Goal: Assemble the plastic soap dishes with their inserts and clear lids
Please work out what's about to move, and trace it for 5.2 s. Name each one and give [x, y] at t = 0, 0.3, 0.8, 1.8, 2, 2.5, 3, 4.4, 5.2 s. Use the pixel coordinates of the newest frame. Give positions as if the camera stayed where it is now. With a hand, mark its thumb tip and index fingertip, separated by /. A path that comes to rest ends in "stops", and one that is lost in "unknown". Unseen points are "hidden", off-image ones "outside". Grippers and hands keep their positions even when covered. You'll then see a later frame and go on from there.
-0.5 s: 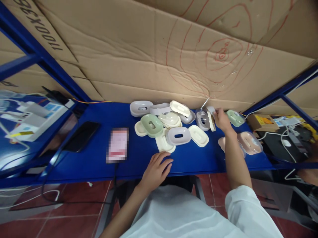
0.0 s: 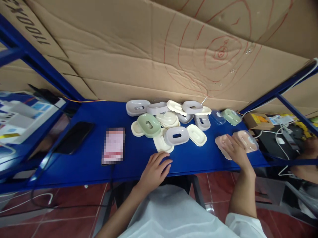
pink soap dish: [218, 141] [214, 139] [208, 132] [207, 138] stops
cream oval tray: hidden hidden [205, 138] [208, 149] stops
green soap dish: [232, 117] [232, 117] [232, 117] [229, 115] [227, 116] [208, 120] [202, 119] [175, 128] [175, 128]
clear plastic lid: [233, 115] [233, 115] [233, 115] [230, 113] [229, 115] [215, 116] stops
pink soap dish: [246, 141] [246, 141] [246, 141] [246, 141] [246, 141] [246, 141] [246, 141] [245, 141] [154, 147]
clear plastic lid: [248, 139] [248, 139] [248, 139] [248, 139] [248, 139] [248, 139] [248, 139] [246, 139] [182, 123]
left hand: [169, 164]/[172, 162] [168, 165]/[172, 162] [169, 165]/[172, 162] [168, 164]/[172, 161] [168, 163]/[172, 161] [168, 164]/[171, 160] [168, 164]/[172, 161] [167, 164]/[171, 161] [160, 154]/[137, 136]

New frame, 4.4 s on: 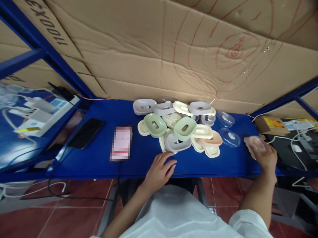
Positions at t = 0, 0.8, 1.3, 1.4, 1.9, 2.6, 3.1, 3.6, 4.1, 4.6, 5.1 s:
lavender soap dish: [178, 142] [178, 142] [178, 142] [178, 142] [178, 142] [181, 148] [170, 157] [170, 160] [170, 162] [170, 162] [113, 120]
cream oval tray: [164, 145] [164, 145] [164, 145] [164, 145] [164, 145] [168, 158] [170, 165] hidden hidden hidden hidden
pink soap dish: [255, 147] [159, 149] [164, 126] [178, 104] [182, 109] stops
cream oval tray: hidden hidden [157, 135] [161, 131] [173, 114] [188, 103] stops
clear plastic lid: [257, 145] [190, 125] hidden hidden hidden [191, 124] [191, 124] [194, 127] [171, 159] [170, 159] [112, 116]
left hand: [172, 165]/[176, 163] [166, 155]/[144, 136] [171, 141]/[147, 120] [171, 138]/[148, 117] [173, 137]/[152, 114] [172, 175]/[182, 172] [164, 171]/[170, 161] [165, 173]/[167, 169] [165, 174]/[168, 164] [166, 174]/[165, 166] [121, 131]/[104, 123]
right hand: [251, 144]/[257, 138] [181, 139]/[180, 123] [178, 126]/[173, 123] [183, 113]/[179, 109] [187, 126]/[181, 119] [185, 158]/[180, 152] [174, 171]/[168, 163] [192, 138]/[194, 124] [178, 174]/[175, 162] [178, 172]/[173, 161] [175, 169]/[175, 154]

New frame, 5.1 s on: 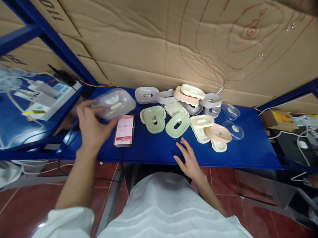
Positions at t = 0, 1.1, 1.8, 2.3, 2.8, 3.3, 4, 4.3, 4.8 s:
lavender soap dish: [114, 106] [120, 102] stops
green soap dish: [155, 119] [171, 138] [179, 139] [176, 139] [165, 146] [170, 144] stops
cream oval tray: [144, 116] [155, 136] [150, 139] [161, 155] [165, 154] hidden hidden hidden hidden
clear plastic lid: [234, 130] [234, 130] [234, 130] [234, 130] [234, 130] [237, 131] [181, 142] [170, 143] [169, 142]
green soap dish: [178, 124] [189, 131] [193, 128] stops
clear plastic lid: [113, 102] [119, 98] stops
left hand: [122, 118]/[105, 109] [168, 156]/[180, 151] [147, 152]/[147, 150] [149, 165]/[151, 165] [158, 156]/[165, 148] [164, 155]/[168, 148] [164, 158]/[167, 147] [164, 156]/[165, 147] [164, 156]/[162, 147]
right hand: [176, 158]/[176, 143] [192, 147]/[190, 138] [188, 154]/[185, 147] [187, 151]/[183, 144] [171, 160]/[167, 156] [241, 138]/[245, 135] [188, 158]/[186, 150] [175, 161]/[171, 150] [177, 155]/[169, 149]

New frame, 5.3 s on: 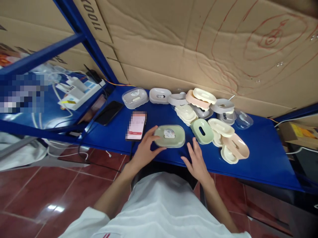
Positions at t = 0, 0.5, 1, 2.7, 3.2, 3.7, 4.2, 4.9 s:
green soap dish: [169, 137] [132, 95] stops
lavender soap dish: [160, 96] [160, 96] [160, 96] [174, 135] [165, 131] [177, 133] [174, 141] [168, 135]
clear plastic lid: [169, 134] [131, 91] stops
cream oval tray: [221, 128] [221, 128] [221, 128] [219, 126] [184, 149] [180, 145] hidden hidden
left hand: [164, 146]/[160, 138] [136, 103]/[123, 91] [166, 125]/[168, 115] [169, 146]/[172, 143] [162, 142]/[161, 139] [170, 144]/[174, 140] [167, 150]/[168, 143] [167, 146]/[164, 141]
right hand: [182, 157]/[186, 143] [183, 154]/[181, 146] [186, 153]/[184, 143] [227, 135]/[231, 128] [192, 161]/[187, 158] [184, 151]/[186, 139] [190, 151]/[187, 141] [189, 115]/[190, 112]

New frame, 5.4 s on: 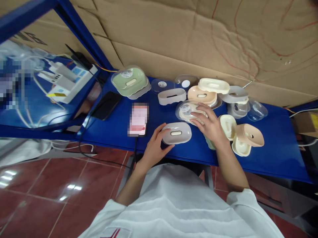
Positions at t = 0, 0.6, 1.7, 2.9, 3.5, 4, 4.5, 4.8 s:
lavender soap dish: [176, 133] [177, 138] [174, 138] [162, 109] [163, 106] stops
lavender soap dish: [172, 97] [172, 97] [172, 97] [178, 135] [171, 141] [172, 138] [159, 130] [158, 132]
cream oval tray: [194, 114] [194, 114] [194, 114] [194, 114] [194, 114] [194, 114] [197, 111] [177, 141]
clear plastic lid: [189, 111] [176, 136] [173, 136] [162, 106] stops
clear plastic lid: hidden [186, 115] [186, 115] [186, 115] [199, 123] [212, 119] stops
left hand: [172, 145]/[170, 130] [171, 150]/[173, 134] [175, 149]/[172, 140] [166, 117]/[160, 109] [165, 151]/[171, 146] [170, 149]/[173, 145] [158, 143]/[159, 138] [158, 146]/[159, 141]
right hand: [192, 122]/[190, 116] [185, 148]/[179, 138] [180, 148]/[175, 136] [185, 146]/[182, 135] [199, 131]/[199, 118] [191, 127]/[188, 120] [199, 123]/[194, 120] [179, 153]/[175, 151]

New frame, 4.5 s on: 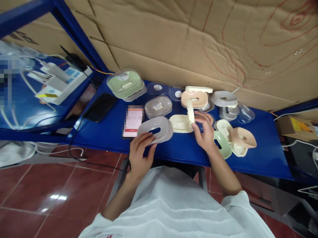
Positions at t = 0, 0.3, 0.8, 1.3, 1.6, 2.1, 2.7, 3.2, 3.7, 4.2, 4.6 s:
lavender soap dish: [155, 130] [154, 133] [174, 143] [177, 143] [175, 140] [175, 137] [176, 136] [157, 104] [169, 138] stops
cream oval tray: [191, 112] [172, 141] hidden hidden hidden hidden hidden hidden hidden hidden hidden
clear plastic lid: [207, 120] [207, 120] [207, 120] [197, 123] [176, 136] [177, 134] [177, 132] [157, 100] [171, 135] stops
left hand: [153, 143]/[154, 138] [153, 147]/[155, 141] [169, 156]/[174, 150] [173, 153]/[175, 140] [176, 149]/[172, 129] [171, 148]/[171, 131] [172, 147]/[172, 131] [159, 116]/[149, 98] [165, 150]/[166, 133] [168, 149]/[166, 131] [168, 149]/[167, 131]
right hand: [193, 124]/[189, 121] [174, 153]/[171, 151] [184, 155]/[179, 145] [197, 130]/[196, 119] [177, 150]/[172, 138] [179, 146]/[170, 138] [180, 145]/[171, 136] [193, 141]/[191, 129] [177, 148]/[178, 130] [178, 145]/[179, 129] [178, 147]/[180, 133]

